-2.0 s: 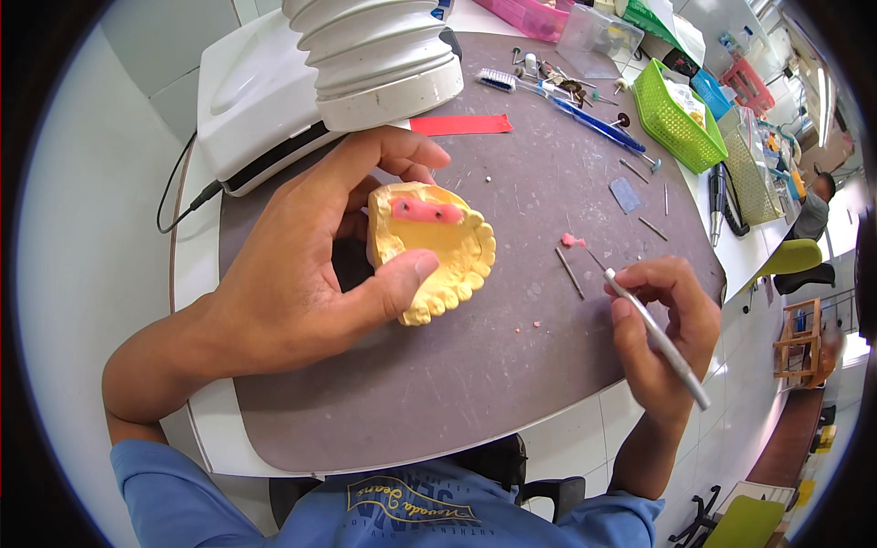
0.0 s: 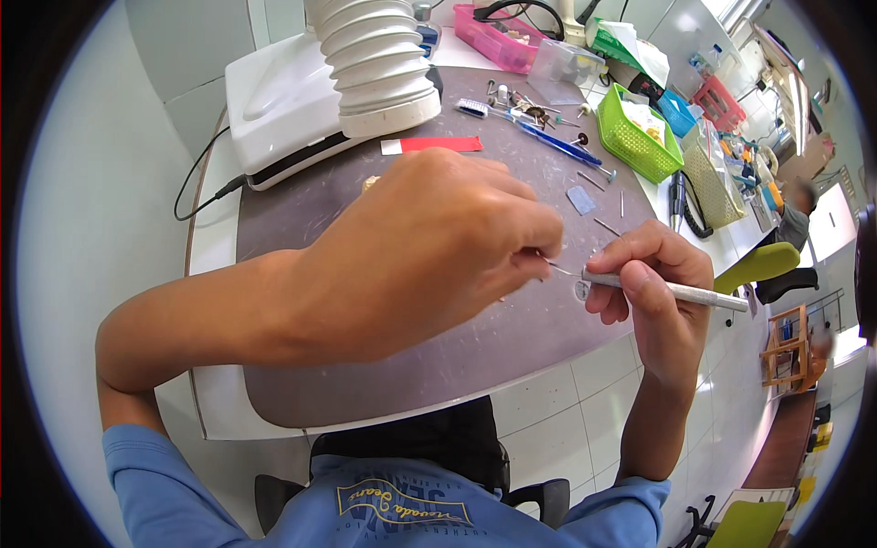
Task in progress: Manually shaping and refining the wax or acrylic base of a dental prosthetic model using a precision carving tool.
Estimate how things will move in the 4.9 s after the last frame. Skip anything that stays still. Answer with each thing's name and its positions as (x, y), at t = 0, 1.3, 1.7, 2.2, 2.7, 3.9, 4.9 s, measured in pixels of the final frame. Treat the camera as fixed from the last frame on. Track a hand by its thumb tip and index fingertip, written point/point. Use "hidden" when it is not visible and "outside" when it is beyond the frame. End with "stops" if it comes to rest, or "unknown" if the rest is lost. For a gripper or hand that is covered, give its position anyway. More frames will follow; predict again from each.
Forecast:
yellow dental cast with pink gum section: (371, 184) (371, 184) (371, 184) (371, 184) (422, 253) (449, 306) (434, 286)
silver carving knife: (650, 286) (492, 337) (506, 329) (505, 224) (498, 259) (533, 329) (590, 347)
small pink wax lump: hidden (426, 329) hidden hidden hidden (309, 215) (309, 215)
left hand: (519, 281)/(551, 240) (406, 335)/(411, 319) (410, 327)/(421, 304) (310, 207)/(315, 196) (328, 233)/(325, 220) (445, 364)/(428, 236) (392, 342)/(470, 241)
right hand: (630, 261)/(598, 264) (428, 332)/(437, 313) (436, 318)/(459, 299) (427, 248)/(475, 181) (418, 310)/(475, 222) (439, 356)/(514, 292) (542, 332)/(572, 294)

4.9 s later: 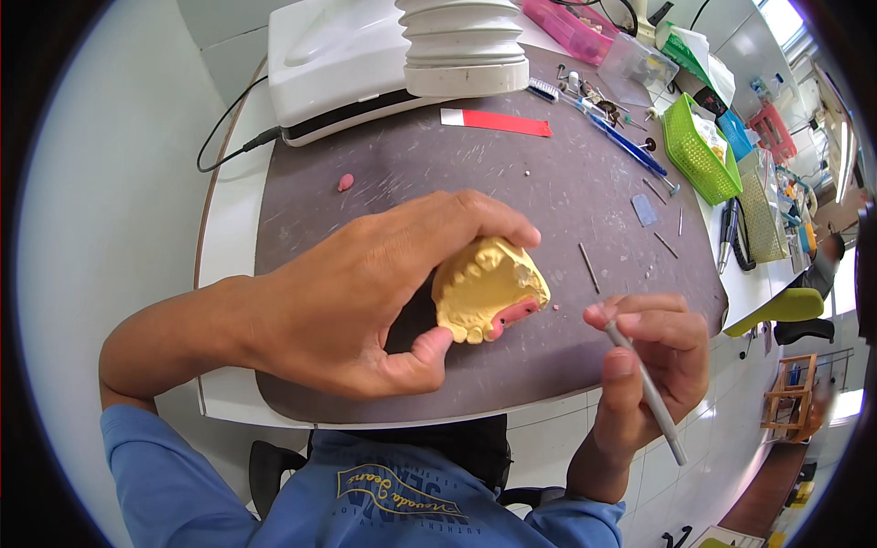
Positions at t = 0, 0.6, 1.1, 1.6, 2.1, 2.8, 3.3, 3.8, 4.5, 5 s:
yellow dental cast with pink gum section: (489, 289) (498, 290) (496, 295) (494, 288) (493, 282) (510, 299) (517, 298) (505, 296) (507, 299) (517, 296)
silver carving knife: (637, 375) (605, 395) (605, 393) (589, 385) (582, 387) (631, 379) (631, 384) (624, 383) (623, 379) (631, 378)
left hand: (424, 337)/(531, 239) (419, 340)/(546, 235) (420, 344)/(551, 252) (421, 341)/(550, 232) (417, 333)/(551, 220) (438, 338)/(551, 293) (434, 326)/(554, 306) (457, 326)/(530, 258) (448, 338)/(546, 270) (453, 329)/(562, 301)
right hand: (590, 351)/(629, 315) (556, 355)/(585, 350) (551, 361)/(583, 348) (541, 359)/(575, 341) (535, 358)/(565, 344) (577, 362)/(592, 348) (572, 369)/(589, 353) stops

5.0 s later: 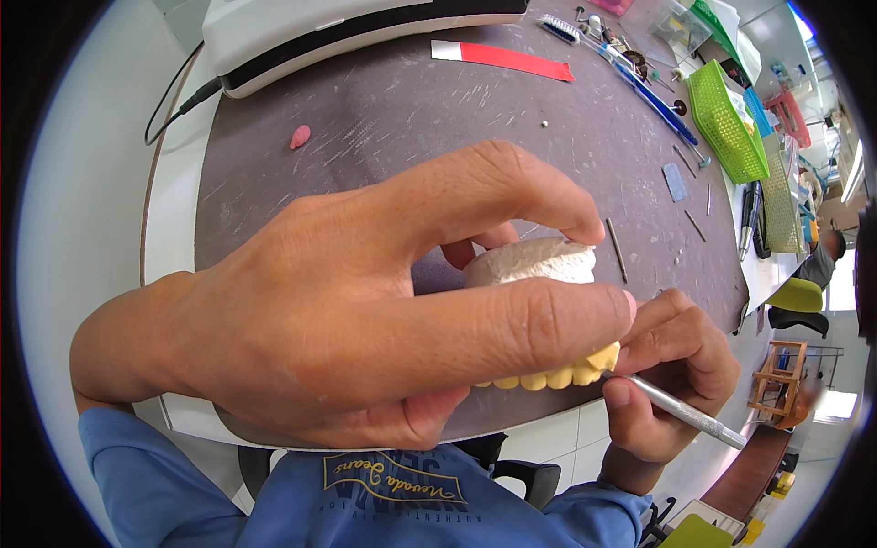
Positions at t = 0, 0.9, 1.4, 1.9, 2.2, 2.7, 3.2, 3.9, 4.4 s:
yellow dental cast with pink gum section: (541, 312) (515, 252) (506, 252) (511, 251) (511, 249) (510, 254) (512, 250) (504, 232) (519, 225)
silver carving knife: (660, 399) (623, 389) (622, 334) (630, 334) (640, 325) (640, 328) (634, 321) (647, 308) (651, 320)
left hand: (444, 330)/(596, 308) (401, 325)/(521, 160) (401, 317)/(519, 161) (408, 316)/(528, 159) (408, 313)/(526, 161) (409, 318)/(533, 166) (411, 314)/(543, 165) (401, 301)/(520, 128) (448, 291)/(563, 183)
right hand: (592, 378)/(614, 359) (565, 349)/(613, 325) (535, 315)/(556, 272) (534, 319)/(552, 277) (542, 311)/(561, 270) (550, 313)/(559, 277) (531, 322)/(544, 279) (553, 300)/(572, 240) (574, 271)/(598, 223)

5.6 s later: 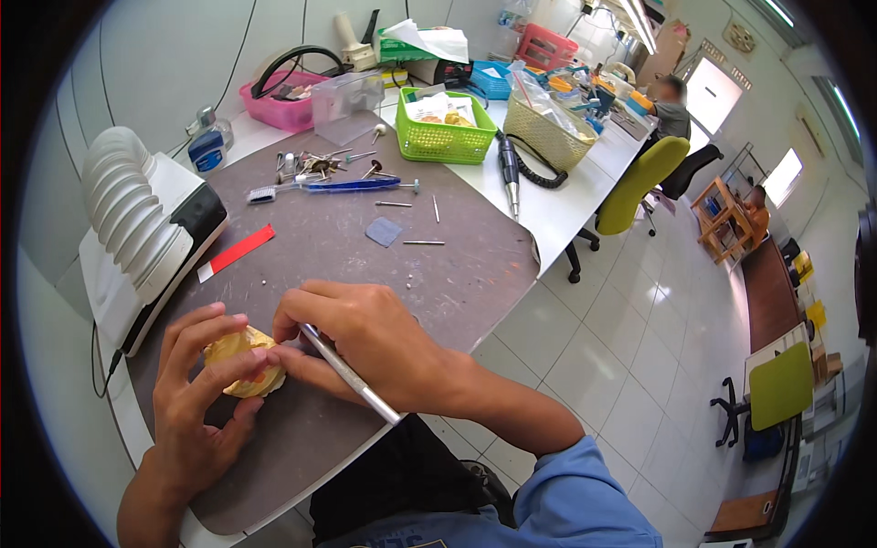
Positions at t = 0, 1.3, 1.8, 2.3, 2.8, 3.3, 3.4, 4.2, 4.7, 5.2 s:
yellow dental cast with pink gum section: (245, 362) (262, 362) (265, 361) (270, 373) (270, 379) (257, 382) (255, 390) (270, 389) (265, 381) (261, 376)
silver carving knife: (341, 366) (399, 330) (381, 355) (343, 379) (342, 383) (432, 355) (418, 360) (417, 243) (338, 223) (331, 271)
left hand: (255, 402)/(261, 358) (288, 434)/(268, 281) (278, 398)/(267, 293) (298, 401)/(269, 311) (297, 410)/(265, 317) (298, 440)/(262, 324) (292, 447)/(258, 331) (291, 452)/(265, 323) (300, 447)/(248, 302) (294, 447)/(240, 301)
right hand: (282, 353)/(292, 334) (329, 303)/(357, 307) (317, 344)/(337, 275) (285, 429)/(294, 305) (292, 419)/(313, 291) (377, 300)/(359, 269) (370, 307)/(350, 273) (364, 290)/(376, 248) (357, 266)/(361, 230) (346, 294)/(359, 274)

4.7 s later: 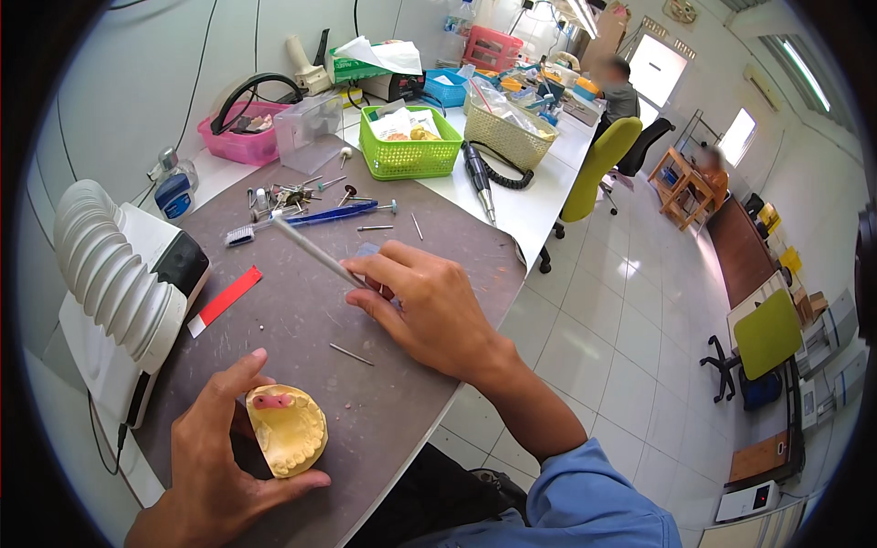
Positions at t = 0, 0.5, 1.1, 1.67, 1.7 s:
yellow dental cast with pink gum section: (286, 429) (282, 425) (292, 432) (298, 415) (294, 417)
silver carving knife: (326, 258) (327, 306) stops
left hand: (333, 486)/(253, 353) (327, 487)/(244, 354) (317, 482)/(268, 368) (335, 471)/(276, 342) (335, 473)/(276, 343)
right hand: (352, 298)/(350, 260) (346, 327)/(355, 305) (347, 330)/(366, 309) (357, 307)/(373, 300) (356, 307)/(372, 300)

